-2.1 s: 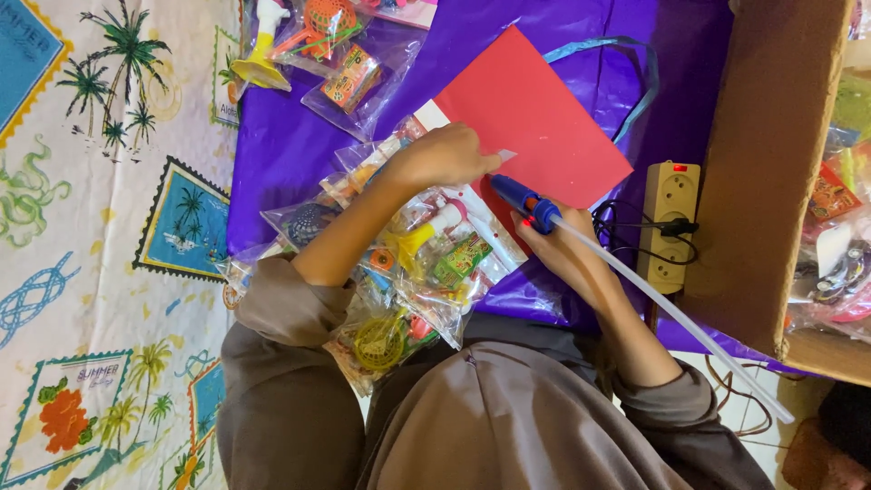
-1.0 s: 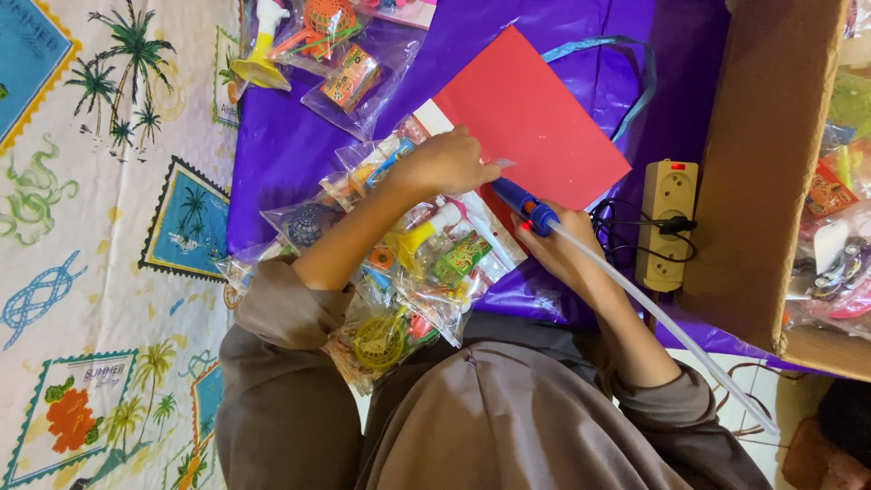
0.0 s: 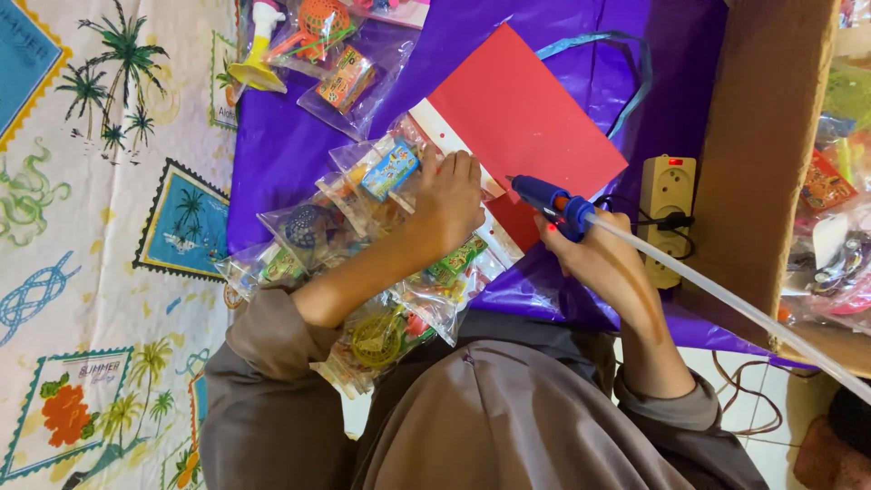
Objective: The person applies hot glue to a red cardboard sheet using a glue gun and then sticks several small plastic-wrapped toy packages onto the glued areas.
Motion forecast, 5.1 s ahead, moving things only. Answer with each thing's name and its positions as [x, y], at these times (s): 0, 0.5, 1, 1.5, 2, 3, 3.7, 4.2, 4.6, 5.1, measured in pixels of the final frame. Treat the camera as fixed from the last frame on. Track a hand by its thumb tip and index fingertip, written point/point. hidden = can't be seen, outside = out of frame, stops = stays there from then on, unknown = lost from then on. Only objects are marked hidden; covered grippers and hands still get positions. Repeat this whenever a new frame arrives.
blue hot glue gun: [553, 203] [550, 200] [536, 120] [460, 100] [489, 86] [572, 201] [567, 211] [561, 219] [550, 216] [528, 200]
clear packet with orange toy and white header: [465, 184] [464, 182] [459, 178] hidden hidden [440, 180] [440, 179] [447, 174] [454, 180] [466, 172]
left hand: [477, 204]/[471, 166] [478, 209]/[472, 168] [484, 223]/[471, 183] [475, 207]/[469, 189] [475, 203]/[472, 181] [459, 212]/[473, 207] [478, 195]/[482, 198] [474, 187]/[475, 180] [473, 186]/[471, 180] [476, 179]/[473, 170]
right hand: [532, 230]/[552, 258] [533, 222]/[548, 261] [508, 134]/[513, 163] [448, 112]/[472, 132] [465, 100]/[481, 116] [544, 206]/[547, 259] [540, 219]/[548, 244] [535, 230]/[552, 250] [528, 234]/[552, 249] [519, 221]/[545, 235]

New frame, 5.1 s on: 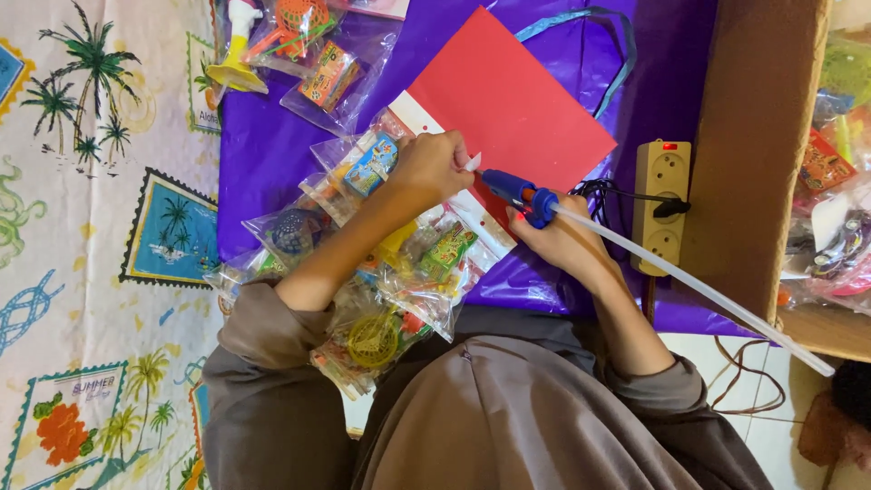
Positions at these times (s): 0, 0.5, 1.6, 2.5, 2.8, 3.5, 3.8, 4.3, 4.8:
blue hot glue gun: [520, 195] [518, 198] [519, 202] [522, 199] [520, 193] [568, 163] [569, 166] [563, 168] [568, 161]
clear packet with orange toy and white header: [456, 169] [455, 170] [456, 172] [456, 172] [456, 171] [430, 173] [421, 177] stops
left hand: [467, 175]/[463, 166] [467, 171]/[463, 166] [464, 179]/[462, 172] [466, 181]/[462, 172] [465, 182]/[462, 174] [469, 187]/[471, 179] [471, 205]/[471, 192] [473, 205]/[476, 186] [481, 213]/[479, 184]
right hand: [512, 217]/[538, 229] [508, 220]/[537, 233] [506, 223]/[534, 239] [507, 225]/[536, 235] [497, 210]/[520, 221] [542, 178]/[567, 205] [540, 183]/[556, 202] [540, 187]/[552, 197] [526, 185]/[536, 185]

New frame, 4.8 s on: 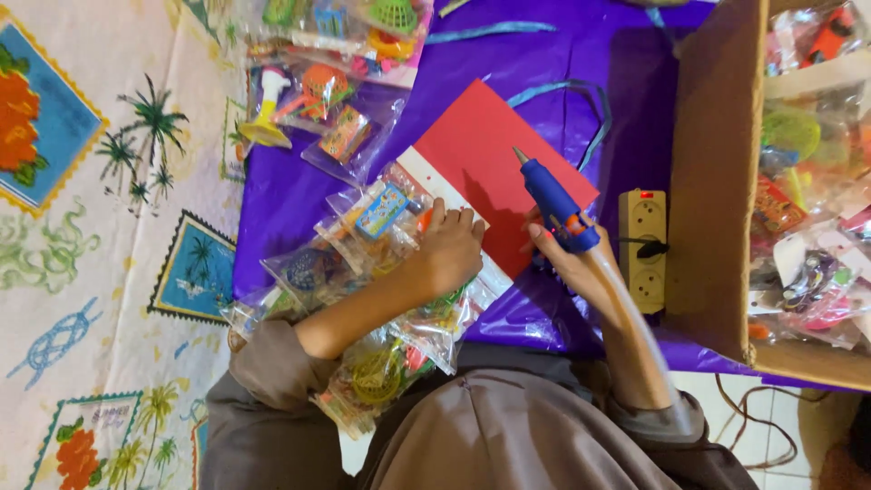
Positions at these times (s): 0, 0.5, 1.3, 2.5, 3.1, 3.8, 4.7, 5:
blue hot glue gun: [555, 204] [532, 192] [512, 198] [522, 191] stops
clear packet with orange toy and white header: [426, 220] [428, 219] [427, 220] [428, 220] [450, 224] stops
left hand: [479, 252]/[477, 227] [481, 248]/[476, 225] [477, 255]/[477, 233] [479, 249]/[473, 236] [454, 209]/[443, 205] [461, 211]/[447, 209] [587, 233]/[621, 194] [685, 286]/[782, 217]
right hand: [519, 225]/[528, 225] [530, 229]/[531, 197] [545, 226]/[535, 196] [502, 256]/[484, 233] [492, 240]/[478, 224] [499, 249]/[486, 230] [650, 310]/[638, 274] [807, 303]/[809, 296]

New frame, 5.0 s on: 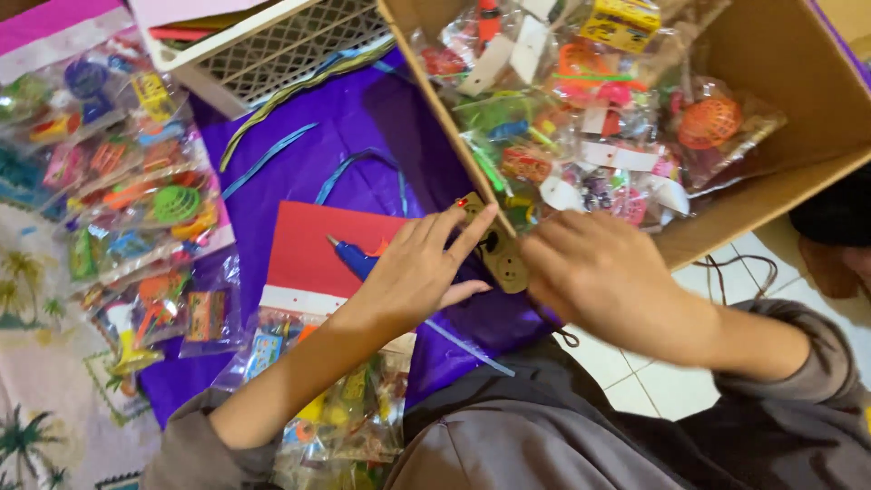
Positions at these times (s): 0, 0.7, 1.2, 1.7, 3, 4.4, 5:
clear packet with pink and green toy: hidden hidden hidden hidden [331, 372] [310, 356] [319, 356]
left hand: [485, 285]/[493, 209] [518, 269]/[512, 220] [528, 263]/[513, 220] [519, 264]/[514, 218] [307, 373]/[302, 361] [280, 360]/[280, 351] [283, 342]/[285, 317]
right hand: [535, 268]/[538, 259] [596, 153]/[595, 122] [559, 188]/[549, 173] [559, 204]/[552, 201] [339, 346]/[326, 354] [332, 371]/[332, 365] [338, 360]/[332, 352]

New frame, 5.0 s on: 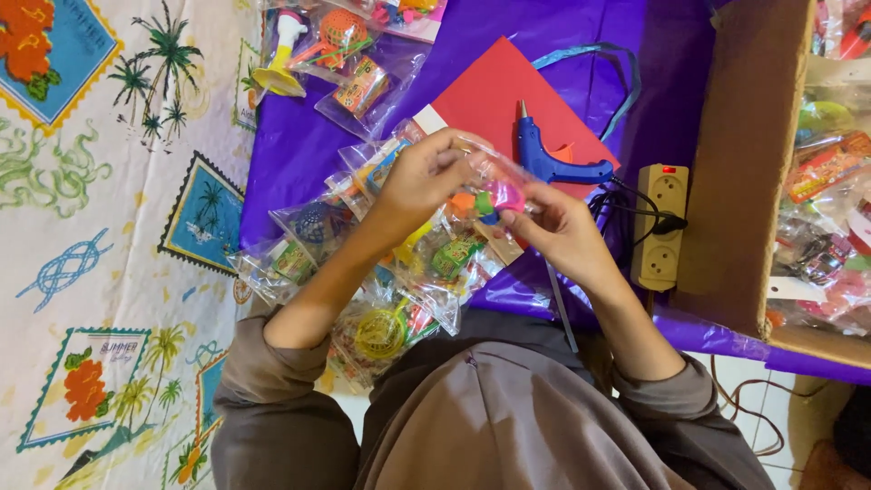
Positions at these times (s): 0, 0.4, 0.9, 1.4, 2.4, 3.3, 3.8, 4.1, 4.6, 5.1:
blue hot glue gun: [540, 161] [540, 161] [536, 158] [585, 146] [539, 196] [531, 207] [526, 209] stops
clear packet with pink and green toy: [493, 199] [472, 198] [430, 208] [454, 272] [434, 299] hidden hidden hidden hidden hidden
left hand: [485, 158]/[492, 139] [454, 143]/[466, 137] [454, 153]/[469, 144] [496, 229]/[503, 216] [489, 261]/[492, 242] [506, 280]/[484, 240] [501, 287]/[479, 245] stops
right hand: [499, 217]/[501, 205] [541, 206]/[526, 195] [576, 183]/[560, 149] [560, 197]/[564, 146] [534, 222]/[535, 200] [532, 231]/[535, 212] [528, 231]/[530, 211] stops

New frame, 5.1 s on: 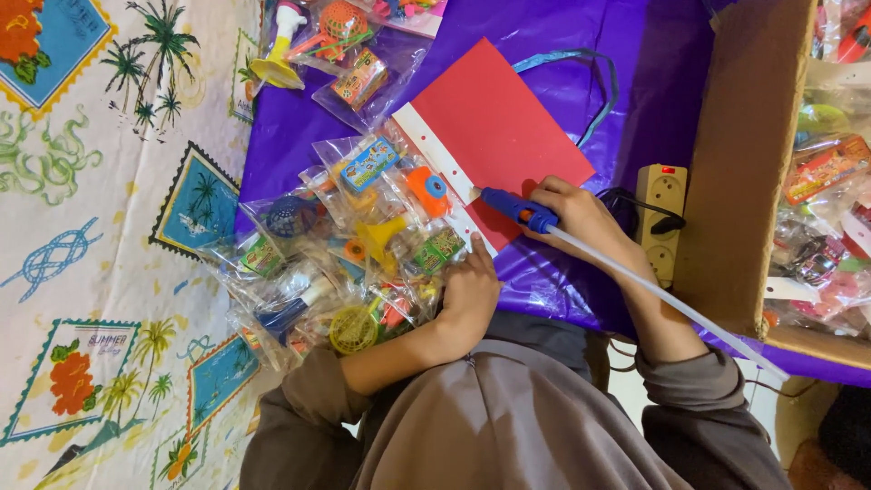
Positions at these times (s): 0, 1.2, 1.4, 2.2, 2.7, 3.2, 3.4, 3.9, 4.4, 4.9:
blue hot glue gun: [521, 211] [515, 215] [515, 218] [520, 221] [519, 221] [520, 220] [522, 217] [521, 207] [542, 209] [551, 194]
clear packet with pink and green toy: hidden hidden hidden hidden hidden hidden hidden hidden [436, 287] [472, 251]
left hand: [498, 288]/[475, 240] [502, 284]/[476, 238] [501, 284]/[476, 237] [502, 284]/[477, 236] [502, 284]/[476, 236] [500, 283]/[476, 237] [501, 284]/[476, 237] [502, 283]/[477, 238] [491, 297]/[500, 256] [481, 207]/[471, 179]
right hand: [520, 230]/[529, 212] [521, 241]/[524, 210] [527, 246]/[526, 215] [525, 244]/[536, 229] [524, 246]/[534, 228] [526, 247]/[534, 229] [519, 244]/[528, 223] [500, 239]/[518, 197] [540, 237]/[542, 217] [511, 229]/[518, 216]

